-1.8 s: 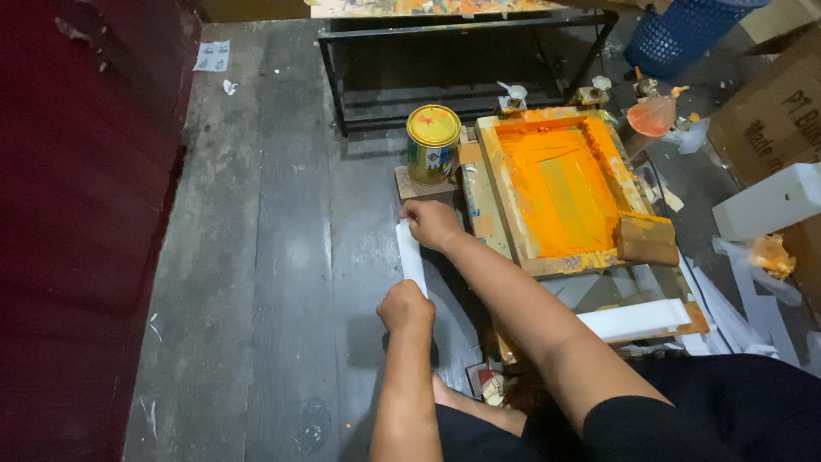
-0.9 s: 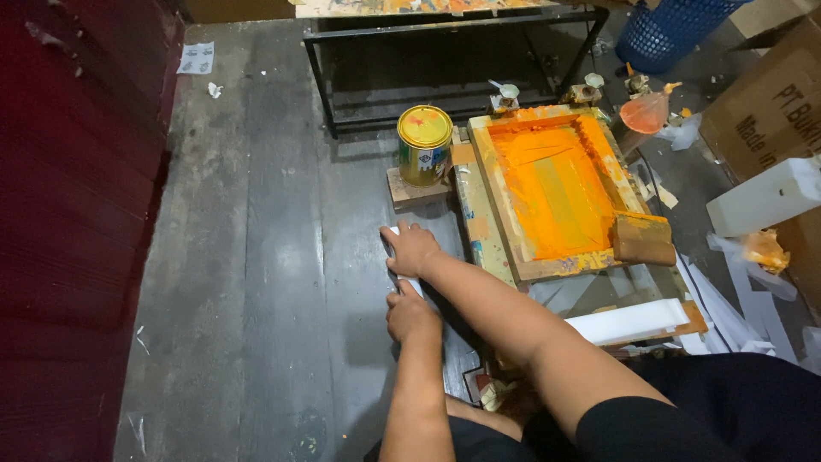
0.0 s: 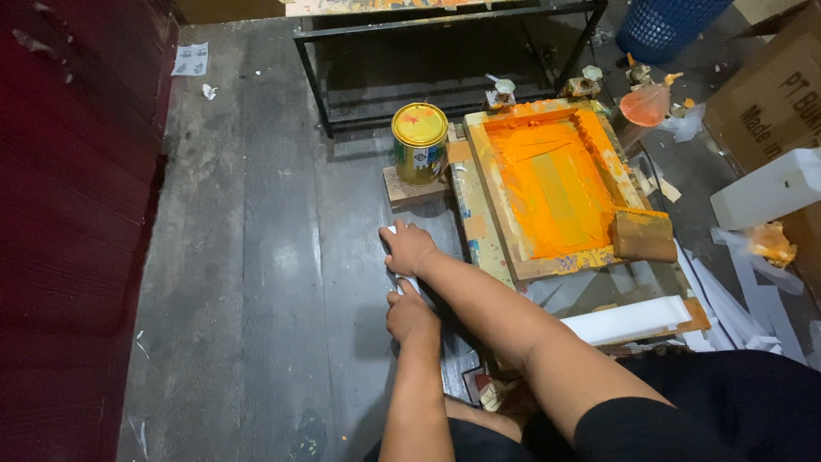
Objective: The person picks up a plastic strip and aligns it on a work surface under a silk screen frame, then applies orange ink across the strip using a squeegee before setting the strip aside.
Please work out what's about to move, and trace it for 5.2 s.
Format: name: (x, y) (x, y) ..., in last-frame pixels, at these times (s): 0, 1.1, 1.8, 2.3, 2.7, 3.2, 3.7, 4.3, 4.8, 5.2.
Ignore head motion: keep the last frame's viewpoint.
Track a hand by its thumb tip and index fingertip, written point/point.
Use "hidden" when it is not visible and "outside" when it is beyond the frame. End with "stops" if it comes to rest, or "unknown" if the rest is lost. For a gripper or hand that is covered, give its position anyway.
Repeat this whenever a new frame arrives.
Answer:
stack of white plastic strips: (618, 322) (618, 322) (618, 322) (618, 322) (618, 322) (618, 322) (588, 324) (563, 330) (565, 335) (568, 334)
left hand: (420, 312)/(397, 283) (421, 314)/(395, 282) (424, 317)/(395, 283) (425, 311)/(397, 281) (424, 306)/(395, 278) (457, 309)/(409, 272) (651, 407)/(621, 332) (608, 361)/(599, 321) (602, 355)/(594, 316) (603, 353)/(593, 311)
right hand: (387, 258)/(382, 234) (388, 260)/(384, 238) (388, 260)/(385, 238) (388, 261)/(384, 238) (384, 255)/(377, 231) (485, 329)/(468, 291) (684, 357)/(659, 310) (638, 349)/(608, 309) (636, 350)/(612, 317) (634, 354)/(612, 317)

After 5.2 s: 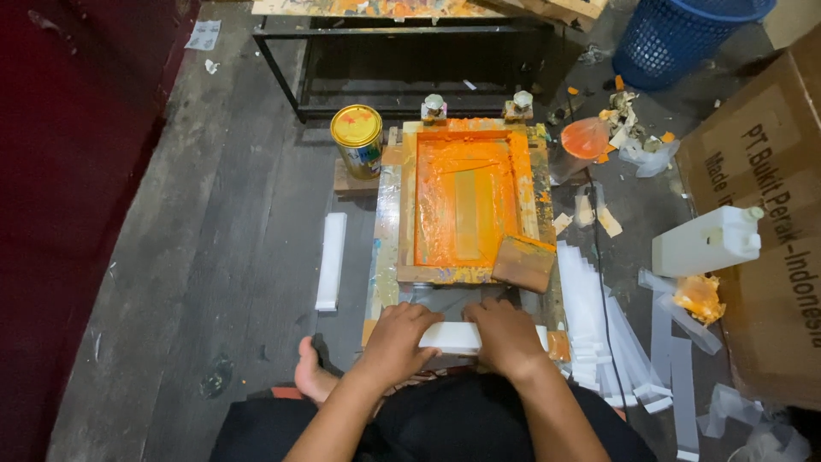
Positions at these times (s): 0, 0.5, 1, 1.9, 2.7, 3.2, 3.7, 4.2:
left hand: (439, 354)/(444, 317) (433, 345)/(439, 317) (432, 343)/(438, 313) (435, 352)/(439, 322) (437, 353)/(439, 322) (437, 352)/(441, 323) (442, 350)/(441, 319) (423, 331)/(426, 300)
right hand: (475, 362)/(468, 326) (478, 349)/(470, 321) (475, 344)/(467, 314) (478, 353)/(468, 324) (474, 358)/(469, 324) (472, 358)/(467, 325) (470, 355)/(470, 324) (471, 342)/(471, 312)

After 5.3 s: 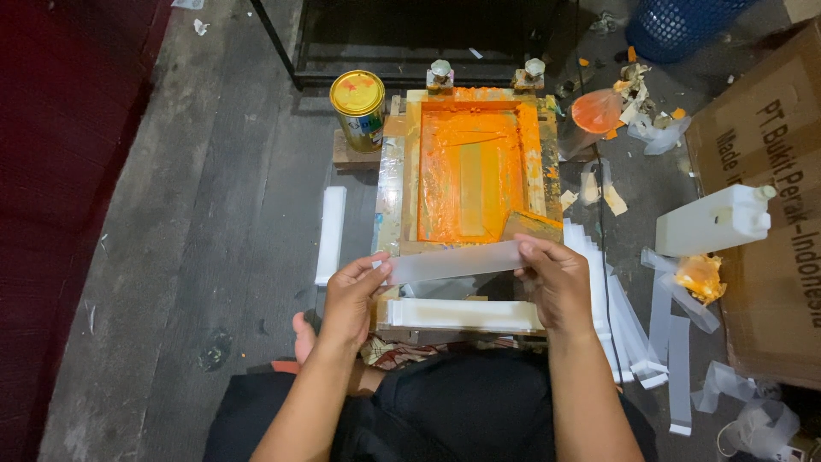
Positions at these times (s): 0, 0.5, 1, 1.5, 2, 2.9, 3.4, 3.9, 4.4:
translucent plastic strip: (455, 262) (472, 271) (497, 295) (427, 267) (410, 262) (374, 321) (378, 324) (396, 313) (448, 278)
left hand: (388, 267)/(385, 255) (401, 271)/(398, 263) (425, 287)/(415, 280) (363, 257)/(353, 247) (342, 254)/(330, 242) (432, 304)/(434, 256) (415, 305)/(438, 270) (398, 301)/(428, 270) (395, 300)/(424, 270)
right hand: (521, 246)/(519, 235) (474, 265)/(473, 265) (436, 281)/(422, 278) (477, 254)/(465, 250) (480, 251)/(476, 243) (430, 311)/(425, 303) (427, 313)/(428, 314) (460, 271)/(463, 274) (518, 238)/(515, 245)

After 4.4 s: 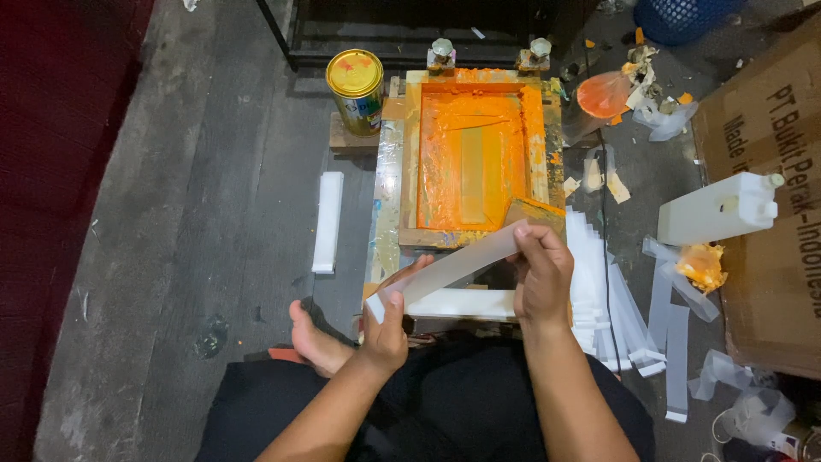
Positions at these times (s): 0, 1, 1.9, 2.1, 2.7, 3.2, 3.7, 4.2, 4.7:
translucent plastic strip: (448, 268) (447, 241) (475, 250) (492, 265) (473, 270) (422, 252) (408, 247) (389, 291) (389, 298)
left hand: (393, 290)/(424, 260) (380, 268)/(390, 266) (386, 280)/(403, 259) (409, 280)/(419, 267) (408, 271)/(397, 252) (363, 255)/(336, 236) (347, 247)/(338, 229) (426, 283)/(435, 250) (416, 281)/(439, 259)
right hand: (521, 227)/(518, 234) (519, 233)/(523, 230) (510, 241)/(503, 215) (464, 260)/(451, 236) (462, 260)/(441, 247) (492, 241)/(467, 230) (477, 243)/(474, 229) (426, 294)/(418, 285) (429, 290)/(432, 292)

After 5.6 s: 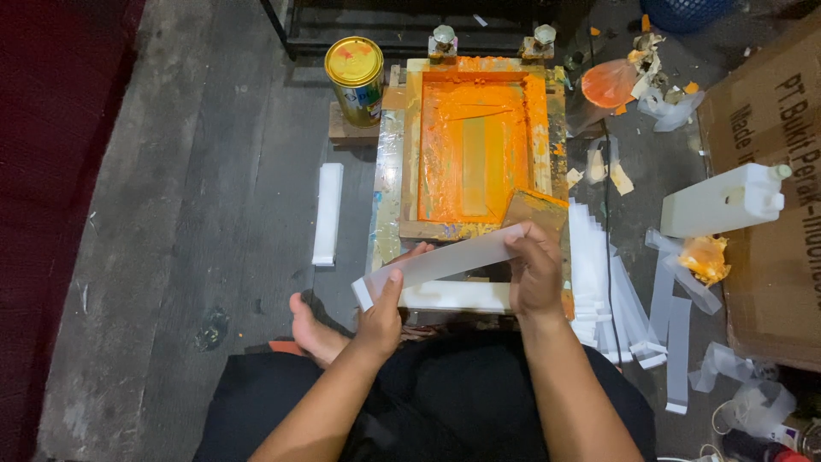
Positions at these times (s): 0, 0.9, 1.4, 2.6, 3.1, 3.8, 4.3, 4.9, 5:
translucent plastic strip: (443, 262) (474, 246) (491, 251) (452, 291) (447, 300) (437, 307) (454, 248) (467, 224) (468, 223)
wooden silk screen frame: (475, 149) (475, 149) (475, 149) (475, 149) (477, 151) (485, 148) (497, 131) stops
wooden squeegee: (535, 212) (535, 212) (535, 212) (535, 212) (525, 222) (594, 231) (764, 212) (810, 197) (798, 192)
left hand: (397, 270)/(424, 247) (408, 262)/(407, 244) (437, 281)/(434, 261) (420, 346)/(435, 308) (408, 352)/(434, 307) (406, 349)/(433, 302) (449, 285)/(453, 245) (485, 261)/(470, 241) (492, 271)/(469, 238)
right hand: (512, 237)/(507, 240) (547, 228)/(538, 227) (560, 213)/(552, 214) (509, 230)/(525, 196) (500, 251)/(504, 202) (506, 238)/(514, 210) (523, 210)/(530, 191) stops

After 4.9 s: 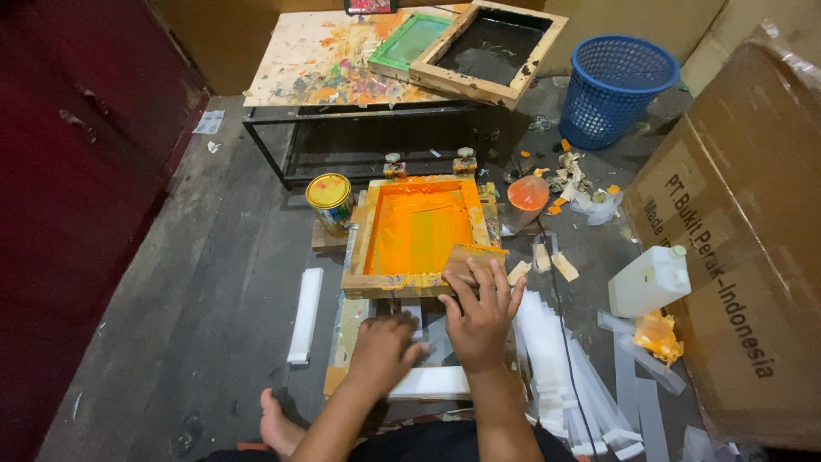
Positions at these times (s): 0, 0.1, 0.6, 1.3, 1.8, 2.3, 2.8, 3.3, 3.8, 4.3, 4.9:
wooden silk screen frame: (419, 235) (420, 235) (421, 235) (423, 249) stops
wooden squeegee: (473, 261) (473, 260) (473, 262) (465, 296) (457, 315) (447, 324) (419, 319) (414, 263) (412, 268) (407, 288) (407, 294)
left hand: (428, 344)/(417, 328) (435, 354)/(418, 325) (439, 355)/(421, 319) (375, 352)/(358, 327) (384, 347)/(354, 320) stops
right hand: (446, 295)/(448, 275) (446, 294)/(448, 275) (446, 296)/(449, 275) (445, 324)/(445, 283) (444, 333)/(455, 281) (446, 329)/(446, 288) (439, 322)/(416, 285) (423, 272)/(409, 256) (421, 284)/(409, 264) (421, 301)/(405, 281) (423, 305)/(407, 286)

